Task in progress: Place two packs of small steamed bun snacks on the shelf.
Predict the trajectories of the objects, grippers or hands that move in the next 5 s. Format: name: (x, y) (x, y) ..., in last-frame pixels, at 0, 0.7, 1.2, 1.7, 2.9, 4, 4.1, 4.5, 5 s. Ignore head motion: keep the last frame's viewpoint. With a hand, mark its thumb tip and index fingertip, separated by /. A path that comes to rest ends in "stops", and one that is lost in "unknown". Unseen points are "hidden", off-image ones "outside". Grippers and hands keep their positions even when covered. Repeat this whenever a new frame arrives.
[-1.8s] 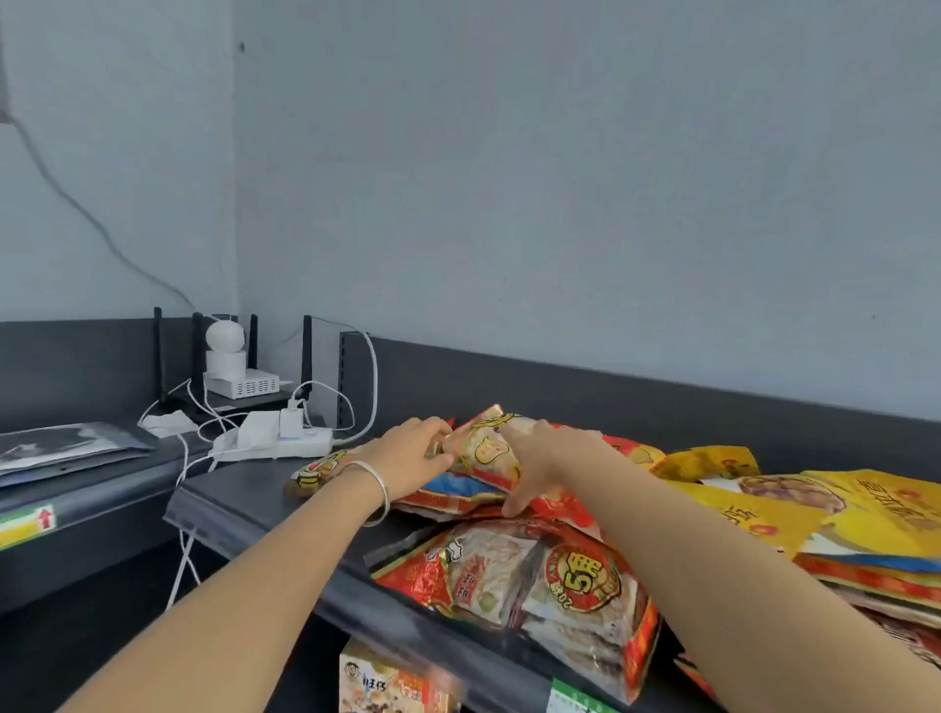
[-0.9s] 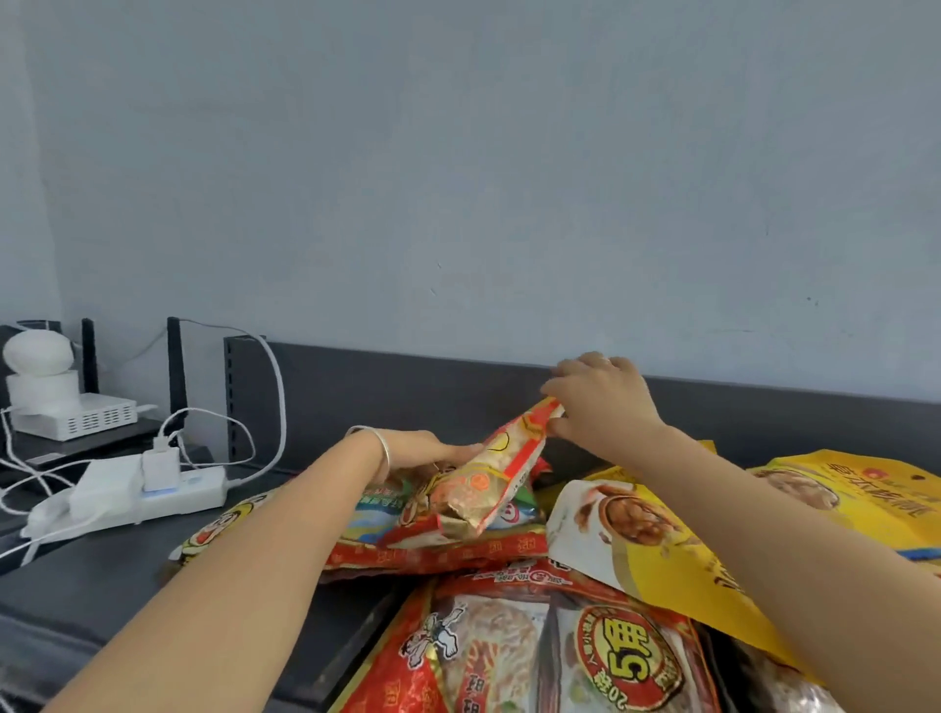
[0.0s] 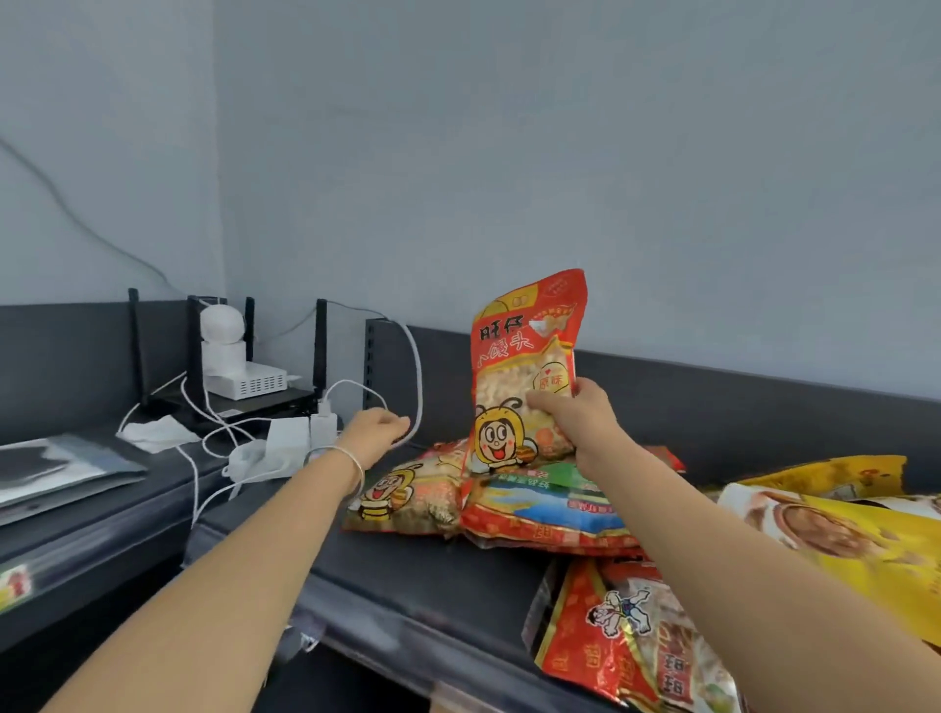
red steamed bun snack bag: (523, 375) (530, 419) (654, 361) outside hidden outside outside outside outside
red steamed bun snack bag: (416, 492) (425, 490) (500, 424) outside hidden outside outside outside outside
left hand: (409, 414)/(409, 434) (443, 470)/(423, 478) (496, 402)/(461, 393) outside unknown
right hand: (522, 394)/(544, 389) (540, 427)/(556, 428) (656, 381)/(670, 381) outside unknown

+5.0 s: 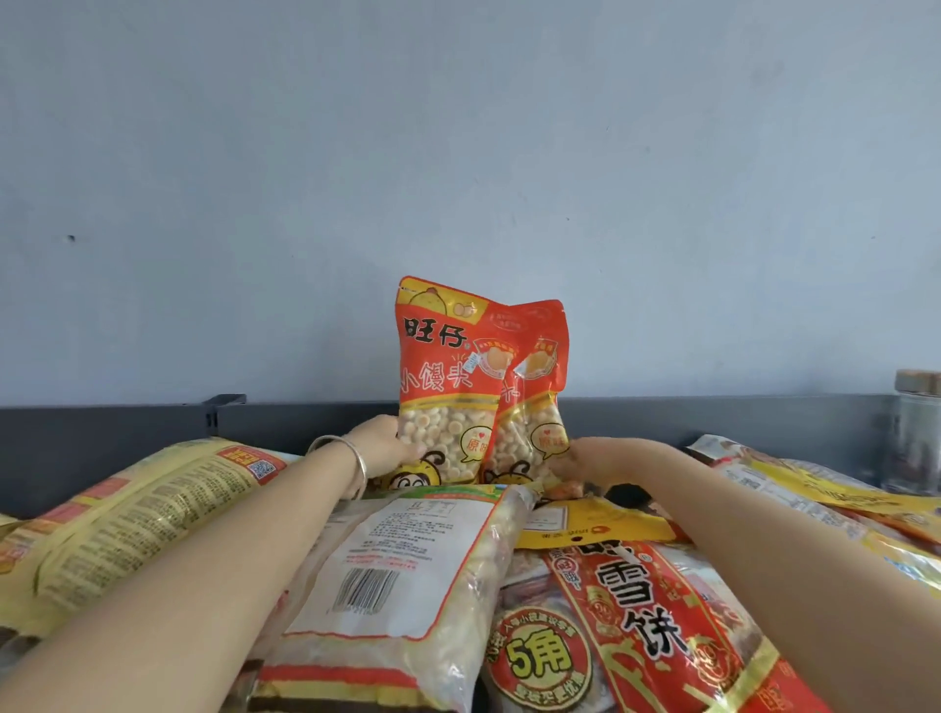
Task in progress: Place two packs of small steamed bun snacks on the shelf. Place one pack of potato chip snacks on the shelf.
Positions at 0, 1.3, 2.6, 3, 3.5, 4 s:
red steamed bun snack bag: (529, 397) (508, 389) stops
red steamed bun snack bag: (448, 385) (434, 492) stops
large snow cookie bag: (394, 588) (349, 604) (426, 556) (374, 458) (149, 444) (44, 496)
yellow potato chip bag: (132, 529) (183, 549) outside stops
left hand: (427, 445)/(427, 439) (204, 493)/(210, 456) (383, 610)/(420, 519) (296, 458)/(312, 381) outside outside
right hand: (544, 464)/(549, 465) (318, 491)/(303, 475) (518, 505)/(483, 485) (426, 520)/(465, 410) (161, 419)/(268, 435) outside/(101, 395)

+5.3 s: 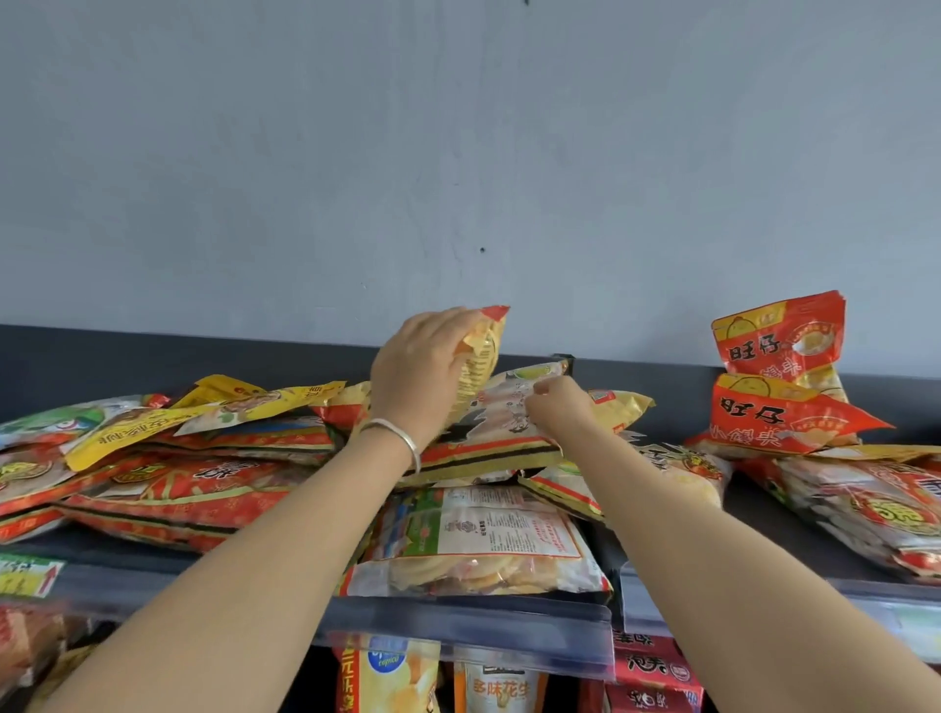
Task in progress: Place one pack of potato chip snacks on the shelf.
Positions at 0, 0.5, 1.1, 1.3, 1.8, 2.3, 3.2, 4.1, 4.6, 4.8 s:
large snow cookie bag: (485, 426) (500, 438) stops
large snow cookie bag: (647, 478) (647, 478) (647, 478) (647, 478) (647, 478) (647, 478) (660, 497) (642, 426) (590, 416) (574, 416)
yellow potato chip bag: (463, 368) (659, 338) (791, 440) (812, 434) (779, 421) (787, 395) (824, 388) (857, 350) (766, 398) (707, 400)
left hand: (456, 352)/(473, 312) (601, 324)/(628, 281) (747, 397)/(680, 338) (726, 388)/(649, 329) (721, 366)/(662, 362) (706, 417)/(654, 379) (722, 485)/(677, 440) (648, 412)/(650, 388) (578, 360)/(586, 336) (560, 356)/(573, 331)
right hand: (542, 404)/(535, 405) (606, 369)/(665, 302) (745, 421)/(720, 419) (736, 467)/(733, 467) (687, 448)/(720, 373) (765, 394)/(778, 393) (765, 385)/(842, 354) (771, 349)/(877, 323) (684, 395)/(748, 364) (650, 400)/(703, 388)

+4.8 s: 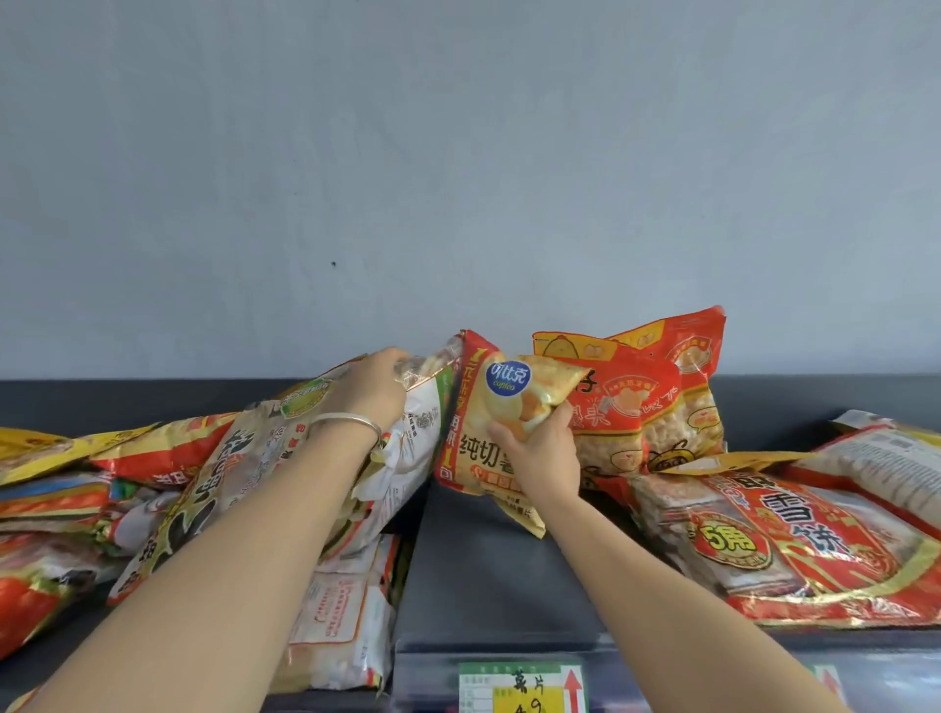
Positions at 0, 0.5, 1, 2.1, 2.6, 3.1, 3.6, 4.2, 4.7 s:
red steamed bun snack bag: (679, 385) (679, 385) (679, 385) (679, 385) (719, 391) (716, 403) stops
red steamed bun snack bag: (610, 409) (610, 409) (610, 409) (610, 409) (629, 440) (649, 477) (653, 470) (680, 474) (680, 474)
large snow cookie bag: (221, 485) (221, 485) (221, 485) (221, 485) (221, 485) (221, 485) (221, 485) (190, 540) (182, 511)
large snow cookie bag: (397, 448) (395, 449) (398, 456) (446, 451) (458, 457) (468, 470) (441, 481) (444, 489) (444, 489)
yellow potato chip bag: (504, 426) (499, 428) (498, 431) (543, 461) stops
yellow potato chip bag: (392, 474) (392, 474) (392, 474) (392, 474) (392, 474) (392, 474) (392, 474) (358, 423) (338, 428)
left hand: (380, 380)/(404, 349) (376, 379)/(415, 351) (387, 385)/(422, 357) (466, 410)/(480, 386) (465, 435)/(485, 398) (490, 449)/(501, 426) (494, 453)/(505, 433) (367, 460)/(356, 383) (329, 461)/(315, 391)
right hand: (489, 422)/(554, 403) (512, 419)/(538, 388) (488, 424)/(511, 370) (567, 424)/(564, 352) (699, 411)/(682, 424) (709, 477)/(680, 456) (686, 483)/(666, 454) (412, 418)/(399, 370) (394, 383)/(395, 390)

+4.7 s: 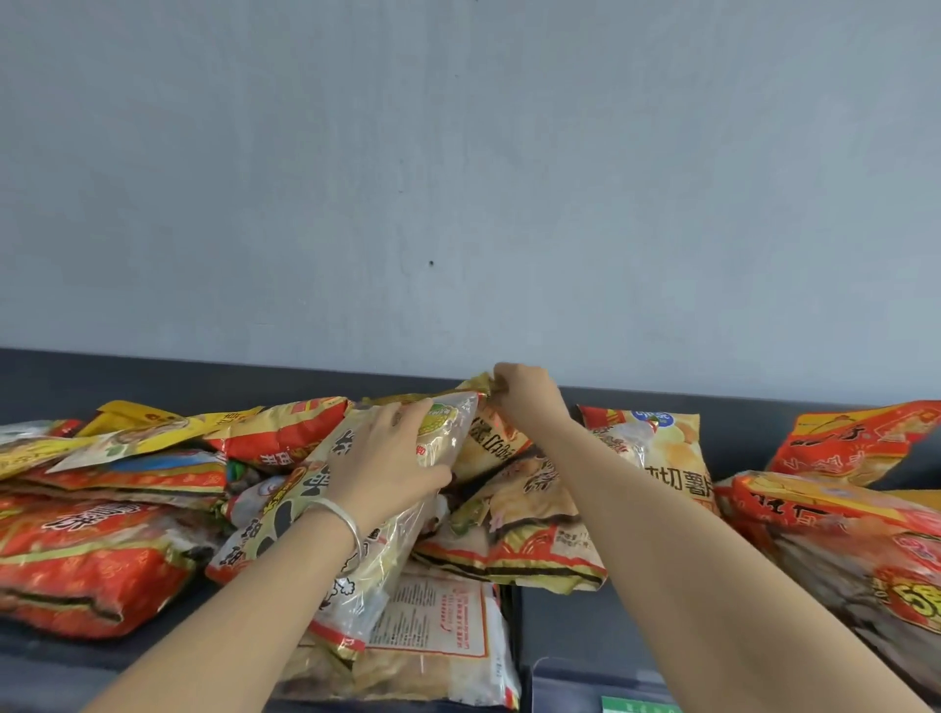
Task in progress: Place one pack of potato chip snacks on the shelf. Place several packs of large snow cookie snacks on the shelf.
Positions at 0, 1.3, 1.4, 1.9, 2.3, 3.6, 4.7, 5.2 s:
large snow cookie bag: (346, 507) (322, 520) (322, 520) (322, 520) (322, 520) (322, 520) (322, 520) (309, 527)
large snow cookie bag: (529, 515) (529, 515) (529, 515) (529, 515) (529, 515) (524, 440) (525, 468) (545, 415)
yellow potato chip bag: (478, 434) (747, 381) (784, 378) (801, 335) (816, 393) (685, 461) (660, 525) (660, 525)
left hand: (444, 463)/(428, 391) (665, 391)/(615, 373) (685, 385)/(631, 365) (681, 342)/(640, 350) (703, 346)/(674, 341) (519, 419)/(520, 380) (554, 432)/(562, 428) (458, 492)/(460, 444)
right hand: (498, 388)/(500, 395) (780, 319)/(788, 310) (785, 329)/(812, 288) (797, 356)/(833, 292) (794, 415)/(831, 289) (671, 432)/(756, 387) (535, 414)/(544, 447) (583, 388)/(593, 376)

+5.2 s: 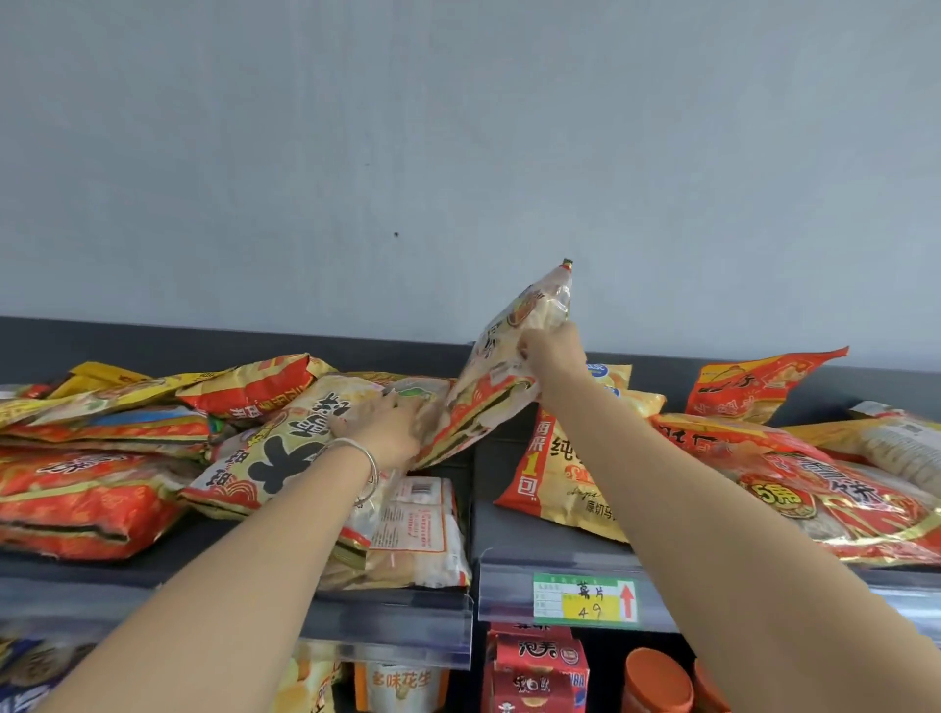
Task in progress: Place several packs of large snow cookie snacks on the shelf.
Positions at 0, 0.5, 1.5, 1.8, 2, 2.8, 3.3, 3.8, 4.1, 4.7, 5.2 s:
large snow cookie bag: (294, 456) (336, 452) (336, 452) (336, 452) (336, 452) (336, 452) (325, 467) (331, 461) (376, 381) (380, 290) (363, 345)
large snow cookie bag: (497, 368) (519, 324) (432, 291) (400, 310) (390, 342) (423, 356) (429, 353) (429, 353) (429, 353) (429, 353) hidden
left hand: (422, 433)/(423, 395) (394, 375)/(395, 358) (362, 357)/(337, 319) (370, 363)/(354, 321) (382, 376)/(374, 331) (376, 393)/(382, 392) (335, 402)/(337, 396) (315, 401)/(310, 389) (337, 344)/(313, 321) (367, 327)/(346, 326) (323, 338)/(311, 328)
right hand: (528, 342)/(538, 334) (549, 339)/(565, 315) (454, 309)/(489, 296) (436, 331)/(461, 301) (417, 370)/(441, 349) (441, 397)/(479, 396) (427, 414)/(444, 425) (393, 407)/(445, 400) (441, 341)/(504, 340) (451, 319)/(492, 350) (415, 281)/(435, 253)

